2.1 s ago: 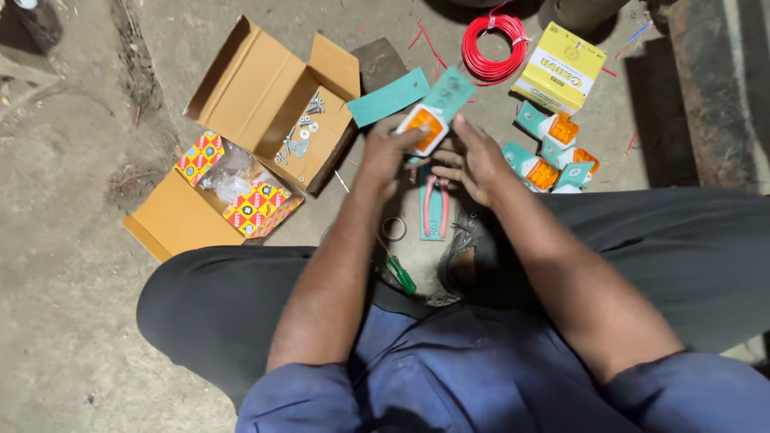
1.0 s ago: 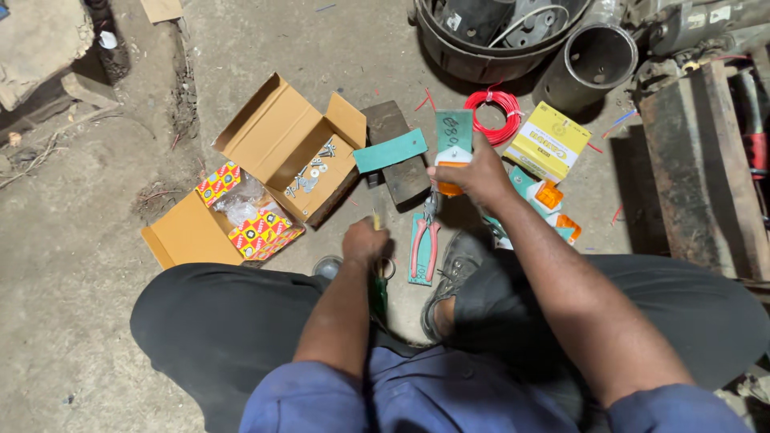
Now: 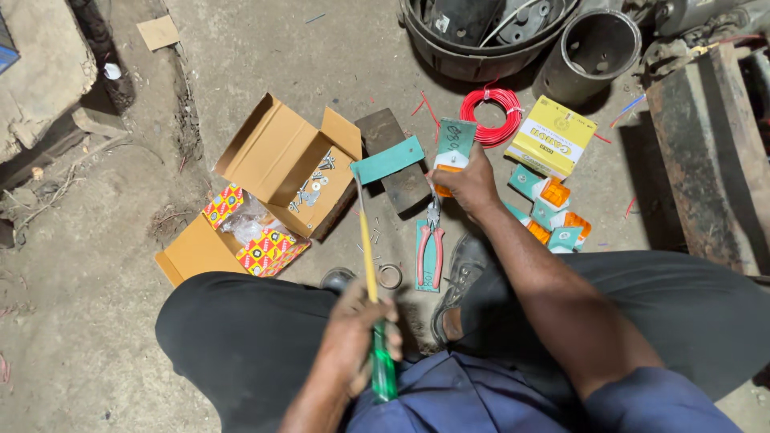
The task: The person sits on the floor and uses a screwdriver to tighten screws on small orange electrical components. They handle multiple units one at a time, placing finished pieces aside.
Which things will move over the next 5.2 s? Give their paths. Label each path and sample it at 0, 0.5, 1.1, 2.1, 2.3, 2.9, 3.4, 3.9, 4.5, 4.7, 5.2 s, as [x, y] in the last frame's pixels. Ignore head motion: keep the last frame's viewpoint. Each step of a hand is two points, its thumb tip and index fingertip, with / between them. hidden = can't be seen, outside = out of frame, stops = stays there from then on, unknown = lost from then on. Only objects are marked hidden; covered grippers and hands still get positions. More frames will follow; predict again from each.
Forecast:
orange and white lamp on teal bracket: [451, 160] [457, 152] [458, 149] [446, 157] [445, 159] [439, 161] [447, 154] [440, 156] [448, 147] [446, 148] [436, 151]
long yellow screwdriver with green handle: [371, 281] [400, 272] [398, 272] [377, 276] [369, 278] [354, 282] [350, 272] [351, 275] [355, 282] [351, 282] [333, 279]
left hand: [392, 306]/[389, 278] [389, 318]/[377, 283] [384, 316]/[378, 287] [367, 303]/[351, 293] [364, 306]/[345, 294] [348, 310]/[337, 293] [343, 311]/[341, 285] [344, 303]/[334, 276] [353, 315]/[342, 285] [347, 314]/[336, 283] [336, 301]/[326, 272]
right hand: [430, 176]/[451, 145] [435, 165]/[460, 145] [433, 162]/[464, 136] [427, 174]/[451, 146] [427, 176]/[450, 147] [421, 176]/[448, 151] [425, 165]/[457, 144] [420, 169]/[449, 137] [423, 159]/[454, 136] [421, 161]/[451, 138] [417, 166]/[446, 135]

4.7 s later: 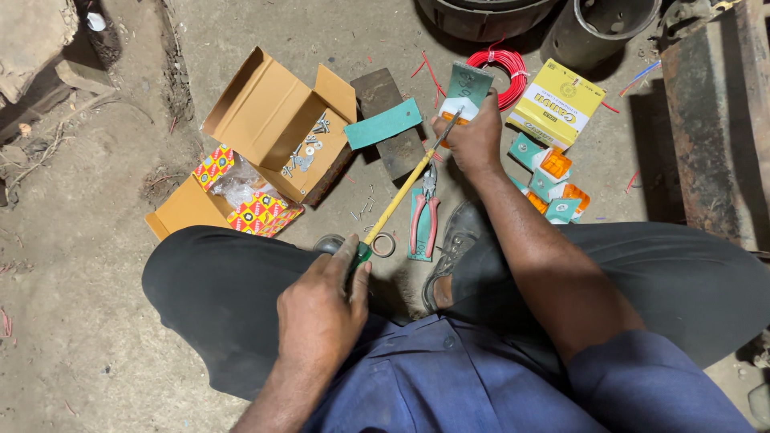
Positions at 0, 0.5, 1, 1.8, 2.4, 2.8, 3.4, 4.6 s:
orange and white lamp on teal bracket: [461, 106] [451, 110] [443, 126] [403, 174] [397, 170] [404, 173] [401, 174] [398, 172]
long yellow screwdriver with green handle: [378, 227] [364, 219] [372, 236] [349, 247] [329, 264] [336, 260] [330, 249] [321, 242]
left hand: [365, 268]/[353, 238] [355, 255]/[346, 224] [357, 270]/[344, 254] [340, 279]/[332, 259] [318, 291]/[313, 275] [324, 280]/[327, 275] [310, 262]/[315, 290] [306, 280]/[304, 253]
right hand: [434, 120]/[467, 95] [430, 125]/[461, 92] [418, 139]/[447, 112] [387, 189]/[406, 161] [383, 188]/[391, 151] [387, 185]/[399, 179] stops

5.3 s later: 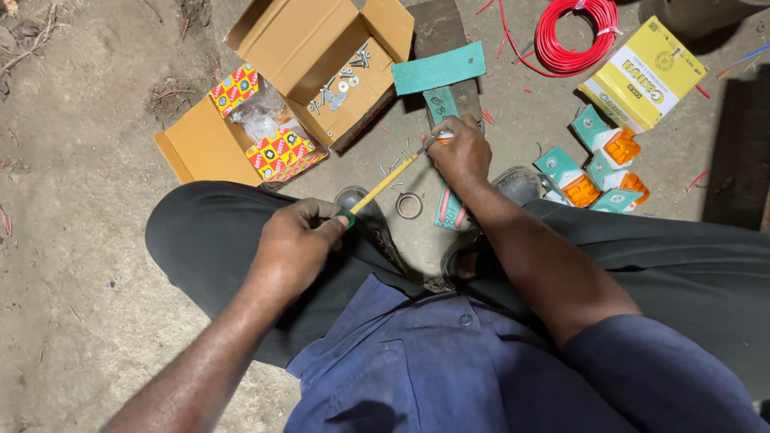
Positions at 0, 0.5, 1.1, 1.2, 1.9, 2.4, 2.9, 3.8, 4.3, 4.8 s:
orange and white lamp on teal bracket: [444, 127] [448, 129] [441, 136] [439, 136] [438, 137] [437, 138] [445, 134] [578, 30] stops
long yellow screwdriver with green handle: [362, 203] [366, 203] [358, 204] [358, 206] [369, 209] [369, 217] [370, 207] [440, 189] [439, 191] [448, 200]
left hand: [345, 221]/[341, 217] [352, 226]/[345, 216] [345, 234]/[336, 219] [344, 235]/[337, 221] [350, 242]/[346, 229] [353, 231]/[355, 233] [348, 249]/[356, 217] [409, 248]/[417, 209] [398, 263]/[416, 212] [415, 250]/[404, 208]
right hand: [425, 139]/[439, 132] [424, 140]/[467, 102] [417, 148]/[447, 124] [416, 148]/[446, 123] [417, 149]/[448, 124] [416, 150]/[449, 126] [422, 148]/[452, 122] [530, 57]/[586, 12] [531, 66]/[580, 15] [532, 61]/[590, 21]

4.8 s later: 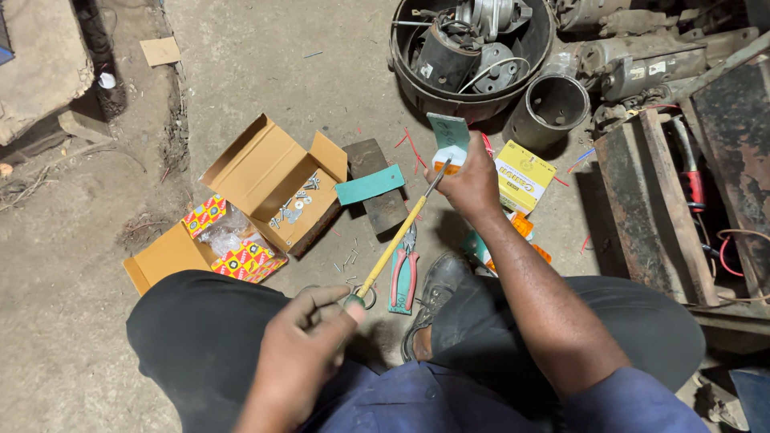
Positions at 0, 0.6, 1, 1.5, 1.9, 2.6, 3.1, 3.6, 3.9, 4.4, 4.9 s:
orange and white lamp on teal bracket: [450, 153] [456, 152] [460, 150] [453, 152] [462, 148] [454, 152] [456, 154] [454, 154] [461, 147] stops
long yellow screwdriver with green handle: [374, 273] [372, 275] [367, 271] [371, 276] [374, 278] [363, 276] [359, 270] [351, 271] [368, 276] [354, 259] [368, 274]
left hand: [352, 319]/[340, 285] [350, 305]/[336, 288] [342, 303]/[333, 283] [354, 314]/[343, 291] [364, 322]/[353, 297] [350, 319]/[339, 293] [344, 315]/[343, 291] [335, 313]/[328, 290] [340, 299]/[346, 296] [325, 290]/[319, 280] [353, 317]/[343, 299]
right hand: [426, 171]/[457, 144] [431, 170]/[463, 143] [433, 166]/[466, 142] [428, 168]/[461, 146] [431, 163]/[467, 142] [427, 167]/[460, 143] [429, 169]/[463, 143] [426, 170]/[461, 147] [433, 161]/[470, 140] stops

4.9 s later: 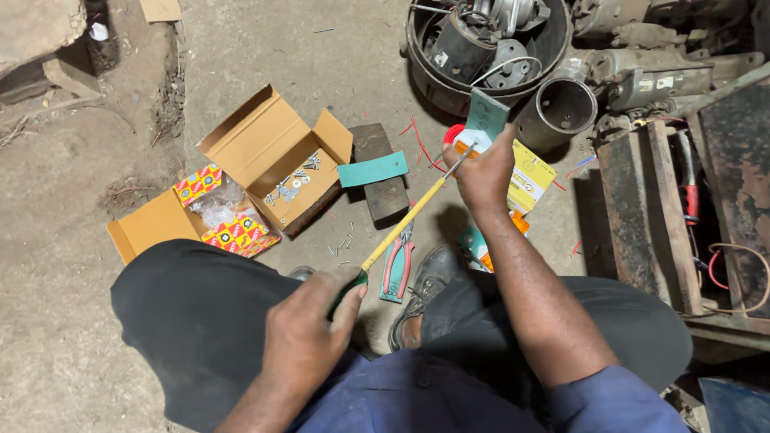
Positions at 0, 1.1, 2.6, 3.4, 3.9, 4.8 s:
orange and white lamp on teal bracket: [476, 137] [467, 142] [372, 225] stops
long yellow screwdriver with green handle: [377, 253] [377, 262] [311, 275] [309, 279] [309, 281] [308, 271]
left hand: [359, 294]/[350, 276] [362, 303]/[354, 274] [300, 299]/[295, 285] [297, 300]/[293, 290] [295, 292]/[293, 296] [294, 304]/[291, 285]
right hand: [445, 147]/[485, 130] [436, 156]/[472, 134] [357, 239]/[378, 220] [353, 238]/[378, 220] [356, 240]/[383, 221] [357, 239]/[385, 219]

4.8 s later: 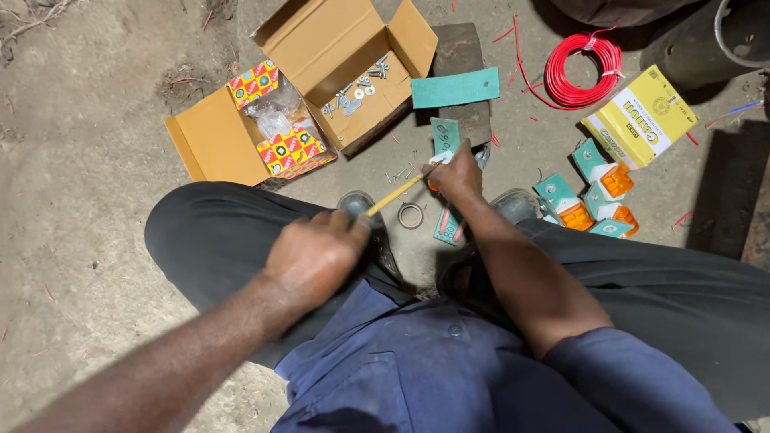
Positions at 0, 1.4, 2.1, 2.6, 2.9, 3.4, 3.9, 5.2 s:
left hand: [357, 243]/[355, 223] [360, 241]/[357, 223] [361, 232]/[358, 233] [364, 223]/[358, 223] [366, 241]/[361, 218] [358, 242]/[357, 223] [358, 238]/[360, 221] [367, 233]/[356, 216]

